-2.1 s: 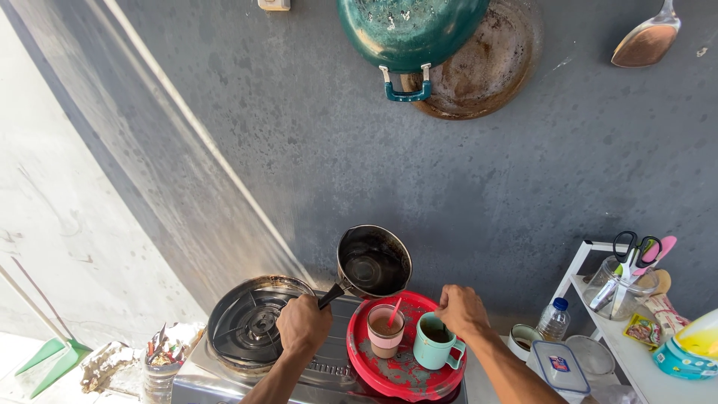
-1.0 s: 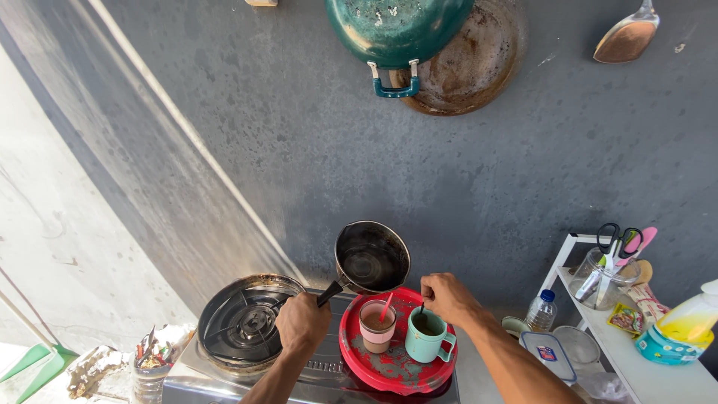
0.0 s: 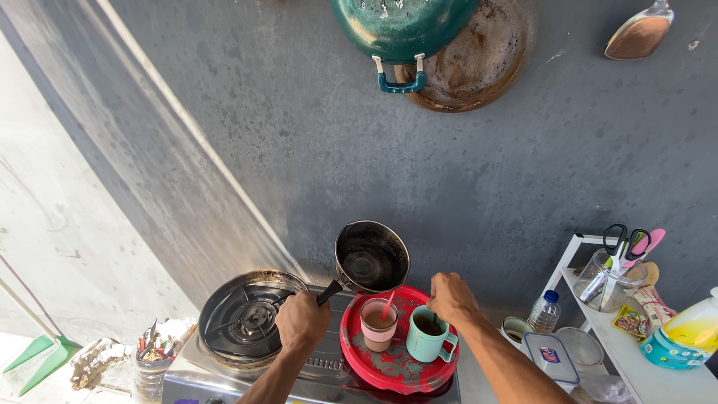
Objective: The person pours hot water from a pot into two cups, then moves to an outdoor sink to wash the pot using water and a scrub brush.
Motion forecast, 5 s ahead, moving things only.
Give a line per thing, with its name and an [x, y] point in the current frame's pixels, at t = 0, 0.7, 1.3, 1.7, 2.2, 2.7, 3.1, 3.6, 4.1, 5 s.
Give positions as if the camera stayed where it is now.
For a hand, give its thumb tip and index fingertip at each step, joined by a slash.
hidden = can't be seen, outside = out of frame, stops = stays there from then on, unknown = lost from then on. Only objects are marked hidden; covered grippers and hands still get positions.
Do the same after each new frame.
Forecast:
dark saucepan with black handle: [371, 257] [371, 257] [371, 256] [373, 258] [379, 248] [414, 244] [460, 282] outside outside hidden
left hand: [326, 304]/[316, 309] [327, 305]/[318, 310] [325, 305]/[318, 309] [327, 305]/[319, 309] [332, 295]/[325, 298] [357, 284]/[351, 292] [388, 319]/[382, 318] outside outside unknown
right hand: [429, 304]/[433, 299] [430, 306]/[434, 301] [428, 306]/[433, 300] [431, 301]/[433, 299] [435, 295]/[436, 291] [484, 314]/[482, 309] [511, 374]/[506, 366] outside outside unknown

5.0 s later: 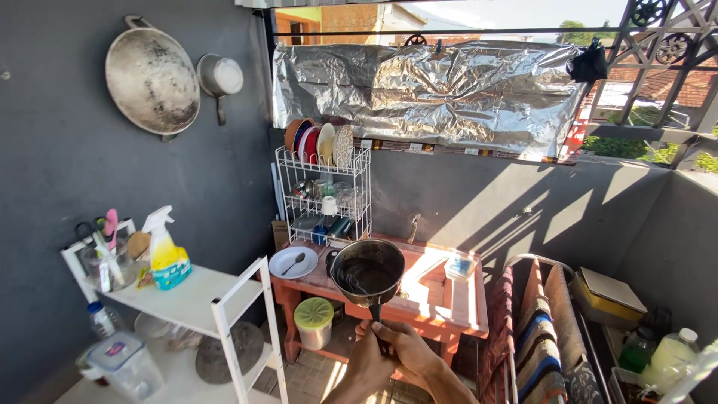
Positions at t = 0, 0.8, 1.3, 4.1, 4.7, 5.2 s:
dark saucepan with black handle: [368, 272] [368, 225] [345, 215] [257, 169] [268, 169] [320, 188]
small aluminium pot: [221, 75] [221, 75] [221, 75] [231, 84] [244, 111] [304, 158]
left hand: [397, 349]/[380, 333] [291, 221]/[289, 223] [271, 199]/[266, 193] [242, 111]/[236, 79] [253, 136]/[236, 104] [307, 177]/[293, 150]
right hand: [377, 324]/[363, 327] [369, 253]/[366, 261] [357, 235]/[356, 246] [283, 189]/[282, 195] [293, 184]/[294, 191] [337, 203]/[337, 210]

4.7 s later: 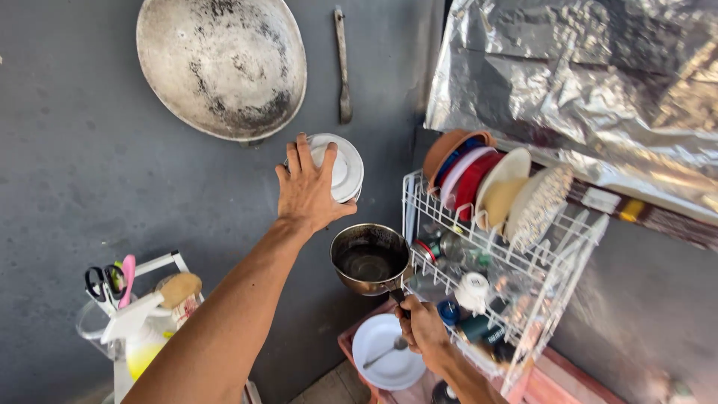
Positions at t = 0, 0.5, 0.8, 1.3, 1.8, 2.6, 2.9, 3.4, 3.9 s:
dark saucepan with black handle: [370, 258] [455, 345] [519, 385] outside outside [550, 397] [548, 389] [540, 376] [530, 367]
small aluminium pot: [333, 169] [423, 315] [481, 366] [500, 365] [522, 392] [470, 400] [463, 384] [475, 377] [458, 374]
left hand: [350, 207]/[331, 143] [429, 336]/[418, 260] [487, 371]/[467, 302] [490, 338]/[477, 321] [546, 389]/[495, 352] [451, 394]/[438, 379] [444, 382]/[434, 374] [457, 377]/[457, 358] [437, 377]/[434, 364]
right hand: [407, 302]/[403, 319] [483, 402]/outside outside outside outside outside outside outside outside

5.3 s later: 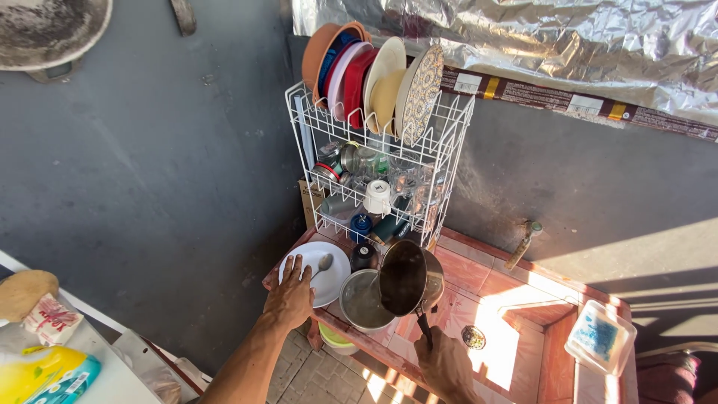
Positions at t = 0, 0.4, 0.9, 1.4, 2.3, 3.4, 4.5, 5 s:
dark saucepan with black handle: [409, 277] [398, 276] [378, 271] [404, 279] [499, 301] [501, 301] [492, 283] [491, 284]
green tap knob: [534, 228] [534, 228] [534, 228] [534, 228] [534, 228] [545, 205] [531, 207] [531, 207]
left hand: [312, 290]/[307, 266] [299, 290]/[294, 268] [293, 296]/[288, 273] [313, 274]/[314, 246] [481, 269]/[486, 249] [548, 242]/[545, 218] [477, 289]/[479, 272] [477, 297]/[478, 280]
right hand: [423, 336]/[430, 348] [417, 336]/[428, 338] [418, 337]/[425, 329] [442, 348]/[447, 341] [521, 338]/[520, 350] [533, 339]/[528, 342] [534, 326]/[536, 315] [531, 337]/[532, 326]

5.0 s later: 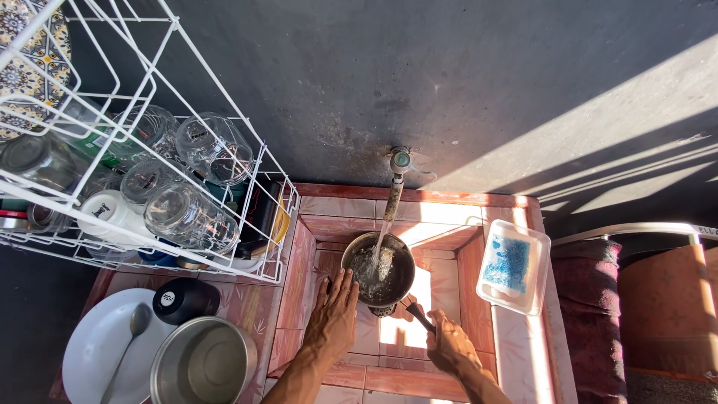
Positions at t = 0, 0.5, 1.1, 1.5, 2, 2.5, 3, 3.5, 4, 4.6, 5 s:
dark saucepan with black handle: [378, 269] [373, 269] [382, 283] [382, 266] [393, 266] [377, 278] [372, 277] [368, 280] [369, 287] [365, 289] [373, 280]
blue scrub sponge: [508, 264] [508, 264] [508, 264] [503, 258] [513, 267] [428, 257] [408, 249] [388, 250] [388, 255] [389, 260] [400, 261]
left hand: [351, 312]/[352, 281] [360, 298]/[366, 274] [364, 247]/[357, 244] [331, 239]/[328, 245] [336, 241]/[340, 244] [345, 241]/[352, 232] [350, 245]/[348, 235] [345, 251]/[347, 238] [347, 260]/[348, 250] [337, 263]/[339, 250] [328, 273]/[329, 264]
right hand: [431, 335]/[433, 315] [392, 288]/[393, 279] [413, 271]/[412, 255] [496, 283]/[493, 268] [495, 286]/[511, 268] [422, 268]/[434, 248] [402, 266]/[397, 246] [401, 272]/[371, 254] [384, 277]/[386, 245] [389, 287]/[381, 260] [404, 277]/[399, 253]

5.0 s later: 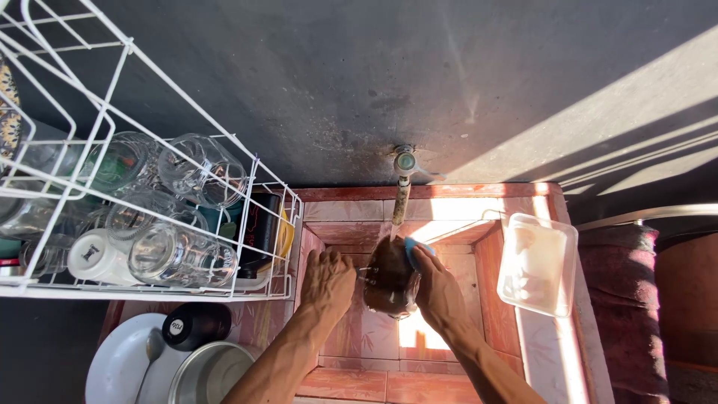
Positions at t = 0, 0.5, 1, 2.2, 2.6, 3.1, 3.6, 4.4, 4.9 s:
dark saucepan with black handle: [390, 276] [414, 262] [412, 267] [422, 280] [416, 290] [416, 252] [408, 281] [426, 276] [418, 267]
blue scrub sponge: [416, 250] [536, 256] [464, 264] [414, 307] [407, 300] [398, 291] [463, 233] [478, 327] [467, 321]
left hand: [343, 272]/[343, 263] [342, 290]/[342, 257] [340, 289]/[330, 288] [312, 313]/[315, 301] [315, 308]/[307, 299] [306, 298]/[307, 278] [308, 296]/[313, 279] [310, 302]/[311, 287] [309, 303]/[329, 278]
right hand: [423, 273]/[416, 247] [515, 275]/[523, 255] [467, 280]/[473, 262] [366, 332]/[361, 285] [447, 215]/[429, 227] [359, 315]/[355, 262] [460, 234]/[460, 204] [490, 233]/[444, 258] [463, 275]/[447, 259]

